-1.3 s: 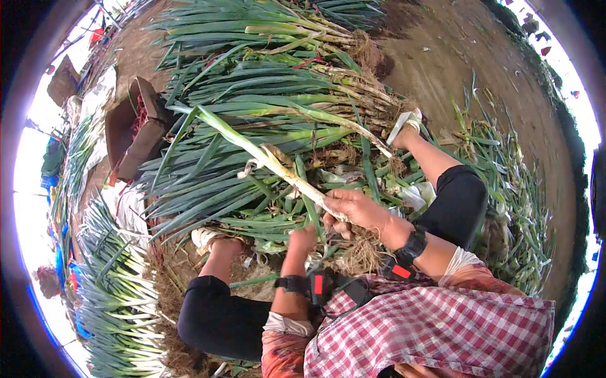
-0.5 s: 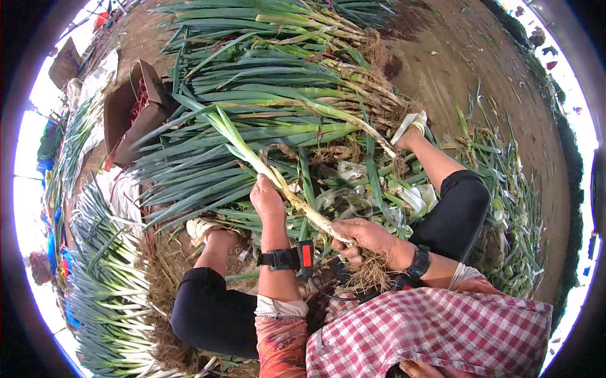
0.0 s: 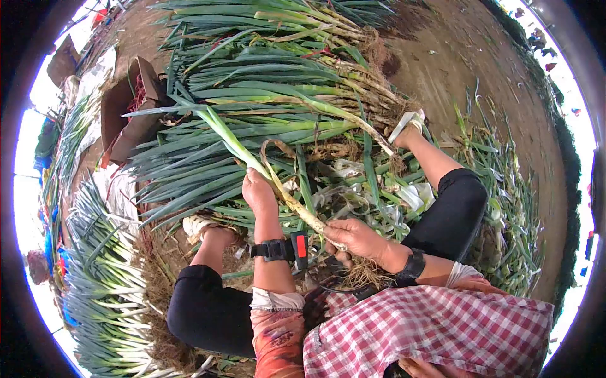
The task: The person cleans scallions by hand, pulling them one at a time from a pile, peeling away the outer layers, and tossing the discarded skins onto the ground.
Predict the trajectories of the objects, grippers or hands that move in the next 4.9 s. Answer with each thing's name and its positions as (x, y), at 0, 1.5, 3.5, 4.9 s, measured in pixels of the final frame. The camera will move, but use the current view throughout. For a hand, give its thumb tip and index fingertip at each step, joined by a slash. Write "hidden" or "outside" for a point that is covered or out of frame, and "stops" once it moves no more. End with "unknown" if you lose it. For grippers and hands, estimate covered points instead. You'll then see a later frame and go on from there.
scallion: (259, 168) (257, 176) (72, 280) hidden
scallion: (320, 107) (320, 107) (303, 112) (322, 125)
left hand: (248, 167)/(258, 169) (254, 177)/(266, 173) (82, 297)/(75, 289) (287, 170)/(288, 172)
right hand: (327, 231)/(325, 241) (304, 194)/(295, 197) (372, 150)/(381, 161) (368, 158)/(367, 170)

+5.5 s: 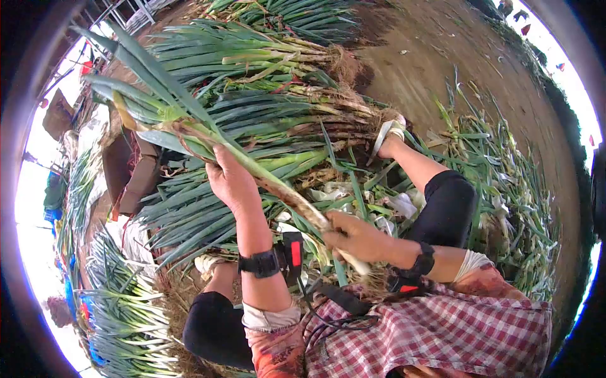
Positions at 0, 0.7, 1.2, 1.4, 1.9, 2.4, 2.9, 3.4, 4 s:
scallion: (248, 165) (260, 179) (247, 199) (246, 201) (242, 196) (242, 204) (241, 196) (238, 203) (211, 201)
left hand: (214, 147)/(222, 145) (337, 246)/(335, 235) (237, 195)/(249, 194) (240, 200)/(248, 197) (270, 216)/(285, 218) (246, 205)/(254, 203) (315, 234)/(323, 233) (232, 204)/(253, 199) (204, 192)/(213, 196)
right hand: (326, 236)/(329, 234) (324, 214)/(316, 226) (327, 246)/(314, 262) (329, 246)/(315, 262) (320, 229)/(307, 245) (318, 240)/(305, 258) (309, 228)/(302, 243) (290, 242)/(290, 251) (335, 267)/(323, 251)

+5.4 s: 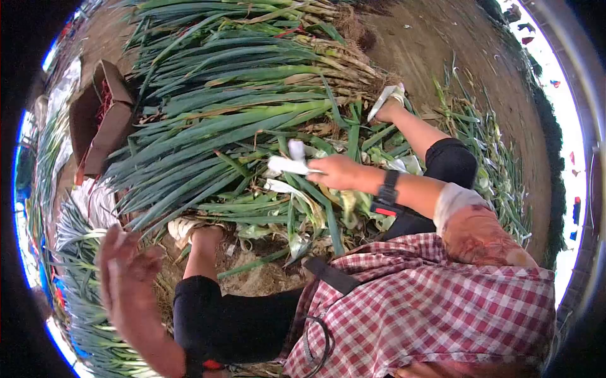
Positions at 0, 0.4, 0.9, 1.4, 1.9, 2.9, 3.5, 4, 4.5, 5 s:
scallion: (275, 113) (275, 113) (275, 113) (303, 131) (233, 155) (253, 141) (254, 145) (248, 139) (252, 134) (230, 148)
left hand: (110, 258)/(111, 230) (172, 206)/(173, 199) (201, 206)/(201, 204) (236, 204)/(232, 196) (233, 149)/(230, 145) (238, 137)/(252, 144) (270, 154)/(275, 154) (234, 139)/(243, 139) (299, 155)/(297, 154) (223, 148)/(243, 152)
right hand: (311, 179)/(314, 174) (325, 218)/(317, 201) (341, 158)/(343, 146) (322, 130)/(325, 116) (260, 185)/(255, 148) (349, 202)/(338, 223) (354, 197)/(341, 217) (344, 198)/(335, 219) (335, 197)/(332, 205) (319, 212)/(308, 205)

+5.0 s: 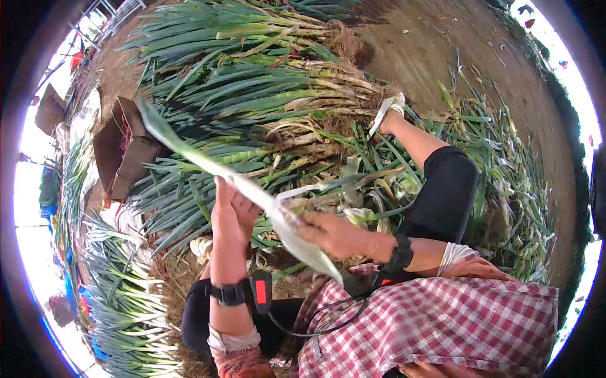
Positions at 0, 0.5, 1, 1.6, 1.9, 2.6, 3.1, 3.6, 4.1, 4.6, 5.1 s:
scallion: (229, 177) (219, 196) (210, 204) (142, 272) (103, 328) hidden hidden hidden hidden hidden hidden
scallion: hidden hidden hidden hidden hidden (267, 178) (273, 168) (251, 211) (242, 174) (261, 184) (252, 184)
scallion skin: hidden hidden (304, 240) (350, 221) (338, 222) hidden hidden hidden hidden hidden hidden
left hand: (219, 179)/(238, 181) (206, 185)/(224, 184) (179, 191)/(192, 183) (125, 272)/(134, 261) (90, 336)/(89, 327) (167, 233)/(174, 225) (201, 222)/(208, 216) (238, 205)/(245, 202) (229, 165)/(233, 164) (247, 181)/(251, 181) (282, 203)/(288, 200)
right hand: (299, 231)/(294, 224) (263, 192)/(256, 190) (334, 250)/(321, 246) (362, 217)/(368, 230) (339, 218)/(346, 226) (282, 193)/(289, 185) (311, 174)/(313, 160) (323, 241)/(328, 219) (340, 199)/(338, 183) (326, 232)/(327, 209) (314, 209)/(310, 214)

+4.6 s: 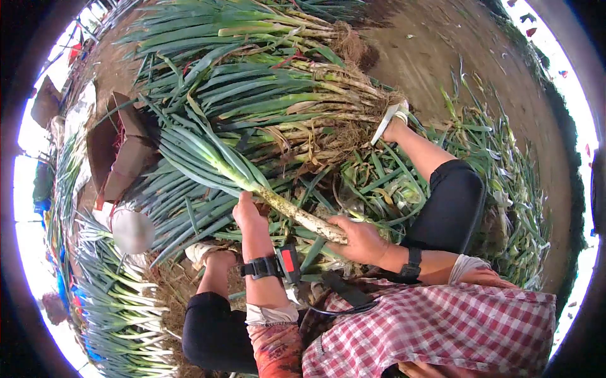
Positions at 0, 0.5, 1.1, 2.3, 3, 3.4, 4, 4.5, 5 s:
scallion: (263, 193) (255, 194) (245, 190) (237, 197) (239, 191) (233, 216) (227, 211) (235, 187) (210, 184)
scallion skin: hidden hidden hidden hidden hidden hidden (333, 254) (364, 254) (395, 253)
left hand: (248, 189)/(251, 188) (284, 212)/(290, 209) (224, 181)/(241, 182) (218, 189)/(227, 187) (258, 231)/(270, 240) (240, 215)/(252, 216) (217, 203)/(228, 203) (213, 176)/(228, 174) (204, 172)/(214, 180)
right hand: (331, 245)/(333, 221) (321, 224)/(316, 228) (339, 224)/(321, 236) (314, 231)/(310, 243) (298, 231)/(306, 217) (273, 231)/(279, 213) (357, 260)/(365, 259) (300, 238)/(296, 213) (409, 250)/(411, 239)

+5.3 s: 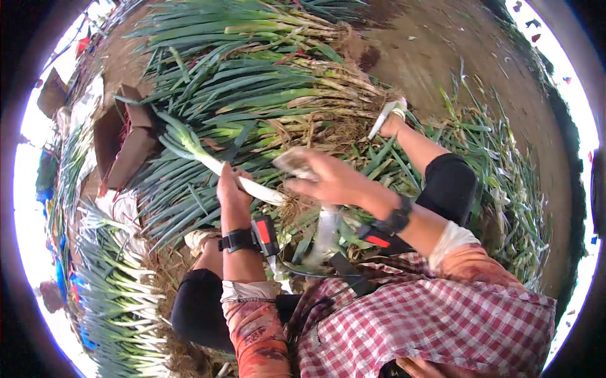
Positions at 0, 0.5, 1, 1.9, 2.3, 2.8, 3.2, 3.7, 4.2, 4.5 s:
scallion: (227, 174) (224, 181) (157, 298) outside hidden hidden hidden hidden hidden hidden
scallion: hidden hidden hidden hidden hidden (275, 167) (278, 168) (262, 200) (195, 208) (228, 201)
scallion skin: (317, 194) (291, 213) (297, 230) (305, 251) (294, 242) (274, 246) stops
left hand: (225, 161)/(230, 167) (230, 173)/(231, 178) (162, 295)/(163, 292) outside outside (176, 216)/(181, 205) (190, 213)/(195, 208) (209, 203)/(220, 203) (142, 197)/(139, 186) (209, 192)/(215, 199)
right hand: (294, 187)/(297, 153) (314, 242)/(316, 237) (353, 236)/(350, 223) (335, 241)/(332, 230) (326, 234)/(334, 222) (306, 166)/(309, 158) (303, 172)/(303, 163) (281, 201)/(290, 207) (254, 235)/(257, 233) (286, 244)/(293, 247)

